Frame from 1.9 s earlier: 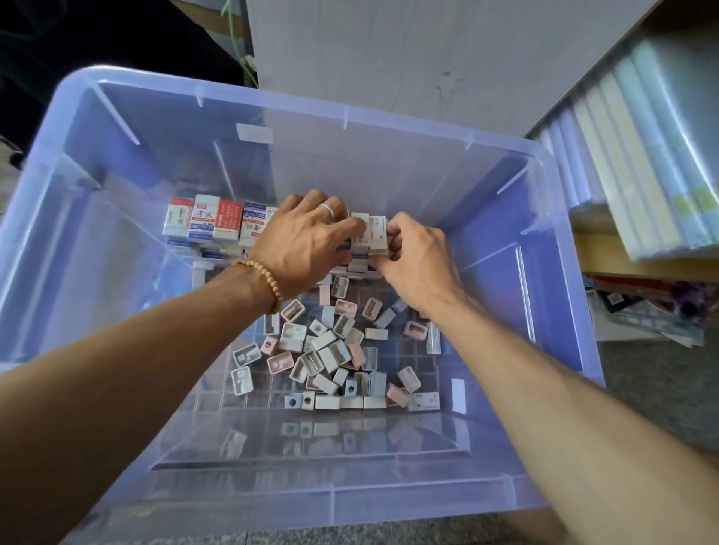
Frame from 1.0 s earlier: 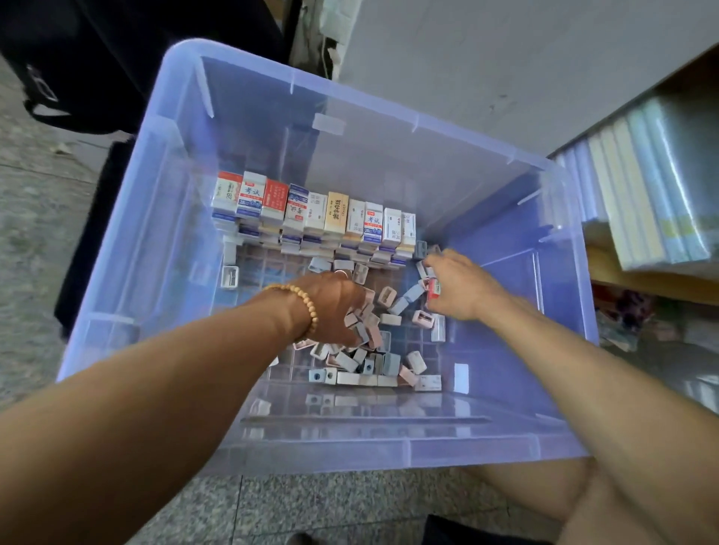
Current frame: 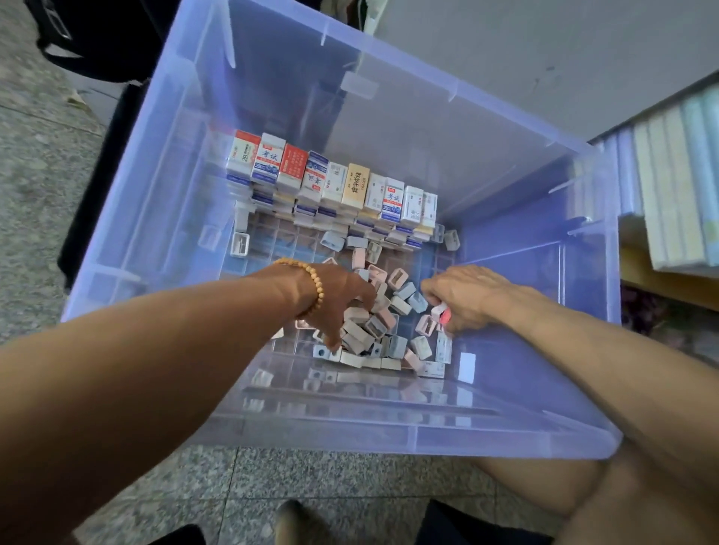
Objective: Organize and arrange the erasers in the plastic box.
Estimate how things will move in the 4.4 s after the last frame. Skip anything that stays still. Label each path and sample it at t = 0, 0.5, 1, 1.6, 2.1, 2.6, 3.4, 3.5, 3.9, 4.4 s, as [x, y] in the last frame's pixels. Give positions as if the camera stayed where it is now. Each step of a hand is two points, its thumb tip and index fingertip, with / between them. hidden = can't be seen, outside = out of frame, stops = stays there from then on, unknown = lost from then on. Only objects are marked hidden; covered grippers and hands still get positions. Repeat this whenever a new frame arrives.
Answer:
white eraser with red end: [445, 318] [442, 302] [469, 255] [491, 240] [474, 235] [476, 221] [394, 195] stops
white sleeved eraser: hidden hidden hidden hidden [305, 307] [342, 262] [322, 220] [324, 219] [348, 188] [349, 184]
left hand: [338, 350]/[372, 305] [329, 351]/[363, 311] [347, 346]/[370, 309] [324, 319]/[344, 280] [315, 310]/[330, 296] [354, 264]/[347, 262] [318, 227]/[330, 207] [322, 226]/[331, 206] [353, 183]/[352, 171] [360, 202]/[360, 168]
right hand: [448, 328]/[440, 304] [424, 307]/[422, 300] [457, 248]/[460, 240] [481, 226]/[480, 219] [470, 220]/[469, 216] [470, 202]/[471, 202] [392, 211]/[400, 164] [390, 212]/[398, 169] [400, 209]/[409, 182] [403, 215]/[414, 188]

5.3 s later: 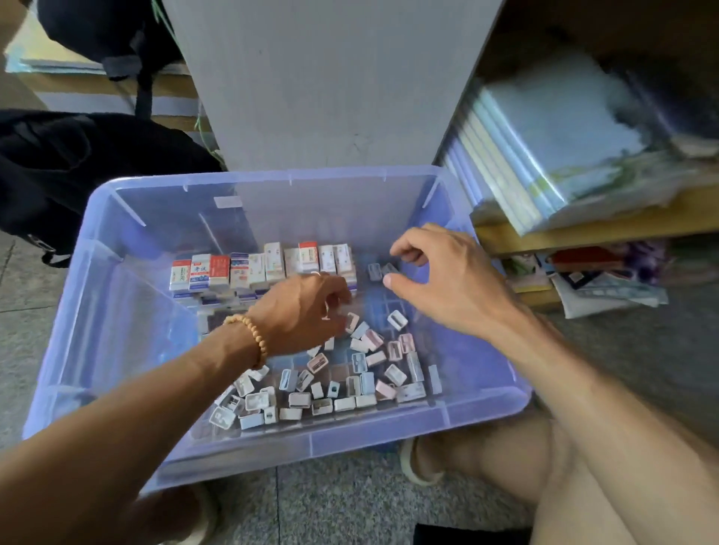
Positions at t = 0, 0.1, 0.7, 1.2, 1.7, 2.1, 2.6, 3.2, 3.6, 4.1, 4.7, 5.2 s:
white sleeved eraser: [411, 392] [411, 392] [411, 392] [411, 392] [415, 396] [407, 340] [269, 264] [226, 260] [178, 273] stops
white sleeved eraser: [415, 367] [415, 367] [415, 367] hidden hidden hidden [248, 298] [210, 347] [208, 349] [227, 333] [202, 265] [198, 263]
left hand: [346, 314]/[346, 303] [365, 335]/[367, 322] [407, 382]/[422, 354] [397, 391]/[422, 375] [403, 396]/[420, 384] [395, 340]/[404, 337] [269, 280]/[274, 273] [222, 331]/[213, 324] [209, 326]/[205, 317] [233, 310]/[217, 302] [234, 327]/[216, 323] [253, 368]/[239, 353]
right hand: [385, 278]/[393, 259] [423, 284]/[432, 268] [458, 270]/[468, 252] [454, 270]/[464, 251] [451, 266]/[462, 247] [421, 266]/[426, 251] [273, 290]/[267, 248] [222, 276]/[228, 247] [171, 283]/[179, 264] [219, 359]/[208, 308] [192, 281]/[202, 252] [217, 267]/[220, 266]

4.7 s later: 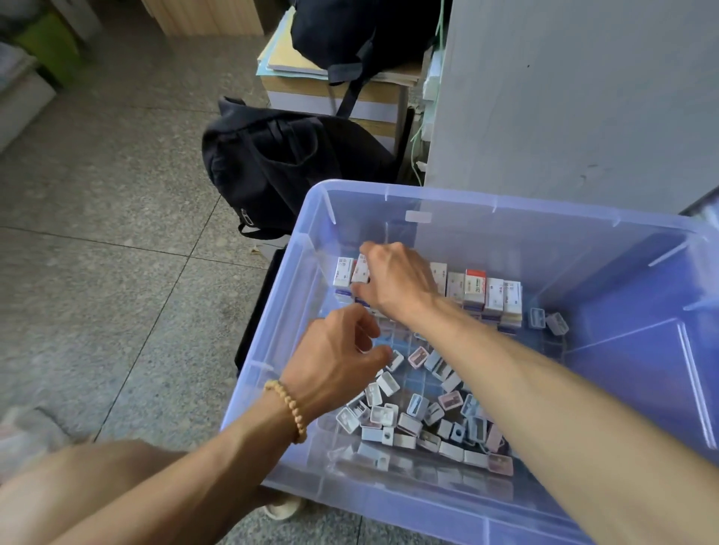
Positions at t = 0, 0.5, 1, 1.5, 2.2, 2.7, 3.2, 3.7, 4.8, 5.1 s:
left hand: [390, 344]/[377, 335] [396, 390]/[383, 368] [417, 412]/[447, 348] [452, 391]/[475, 340] [379, 379]/[376, 336] [404, 400]/[408, 360] [377, 435]/[428, 397] [392, 386]/[415, 366] [413, 400]/[423, 360] [430, 405]/[450, 358]
right hand: [351, 282]/[366, 256] [382, 276]/[382, 275] [528, 368]/[540, 355] [530, 387]/[527, 356] [458, 378]/[435, 336] [508, 414]/[466, 409] [501, 412]/[461, 380] [549, 374]/[500, 370] [470, 396]/[464, 361] [466, 408]/[454, 378]

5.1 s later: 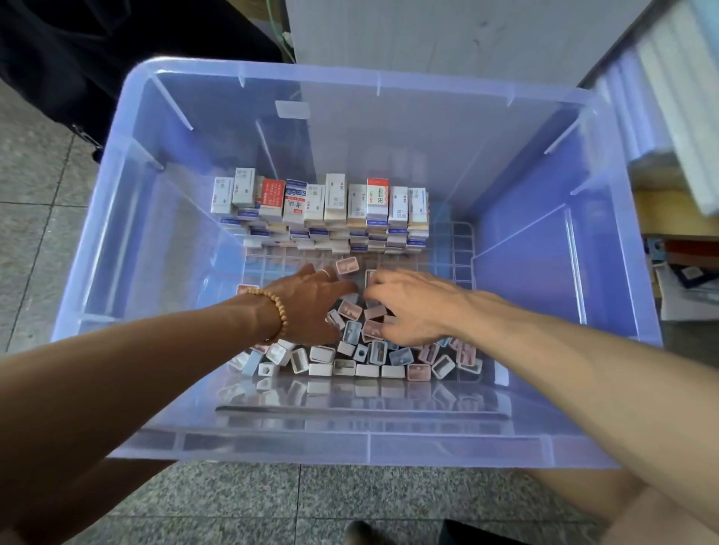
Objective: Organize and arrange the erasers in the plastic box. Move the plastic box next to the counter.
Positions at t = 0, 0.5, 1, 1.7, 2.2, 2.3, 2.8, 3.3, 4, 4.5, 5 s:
translucent purple plastic box: [362, 267] [362, 267] [362, 267] [362, 267] [362, 267] [362, 267] [362, 267] [377, 259] [326, 349] outside outside
left hand: [344, 329]/[363, 279] [303, 326]/[293, 277] [325, 344]/[325, 298] [349, 351]/[325, 327] [469, 454]/[420, 458] [435, 502]/[397, 505] [358, 416]/[270, 490] [373, 404]/[267, 462] outside unknown
right hand: [380, 325]/[368, 299] [351, 321]/[332, 289] [385, 316]/[392, 300] [357, 226]/[359, 215] [331, 158]/[326, 159] [272, 119]/[271, 124] [182, 64]/[163, 24] [203, 90]/[202, 77] outside/[21, 145] unknown

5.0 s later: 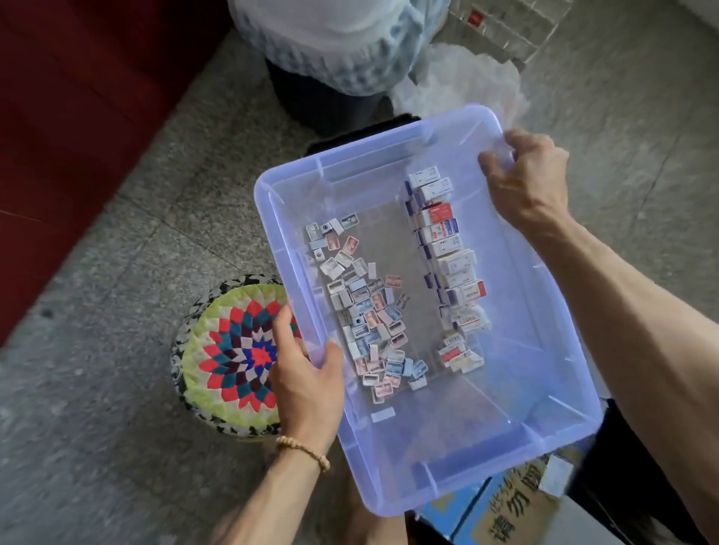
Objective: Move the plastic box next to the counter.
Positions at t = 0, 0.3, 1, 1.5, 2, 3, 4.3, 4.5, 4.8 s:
translucent purple plastic box: [425, 306] [386, 251] [247, 187] [214, 189] [219, 186] [201, 175] stops
left hand: [329, 337]/[287, 297] [309, 306]/[261, 278] [206, 248]/[157, 235] [182, 238]/[144, 237] [189, 221]/[154, 219] [178, 216]/[139, 216] [164, 208]/[132, 207] stops
right hand: [492, 151]/[491, 160] [408, 95]/[408, 96] [244, 51]/[252, 59] [189, 88]/[199, 90] [190, 96]/[197, 87] [191, 201]/[188, 188] [207, 214]/[205, 207] [209, 225]/[206, 213] [215, 217]/[206, 212]

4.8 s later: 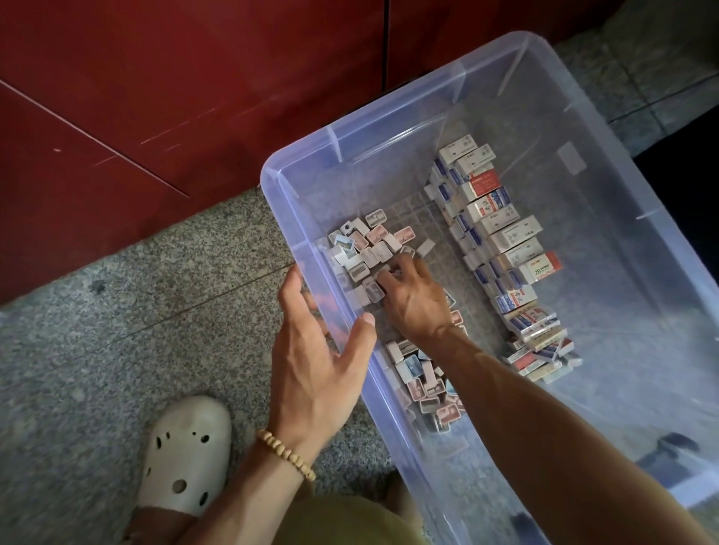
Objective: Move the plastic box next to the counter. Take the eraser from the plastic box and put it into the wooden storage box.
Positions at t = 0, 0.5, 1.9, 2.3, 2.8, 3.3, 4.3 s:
handful of small white and grey sharpeners: [395, 273] [409, 264] hidden hidden hidden hidden hidden
left hand: [373, 313]/[315, 259] [342, 299]/[300, 256] unknown
right hand: [394, 293]/[387, 280] [390, 257]/[395, 252] unknown

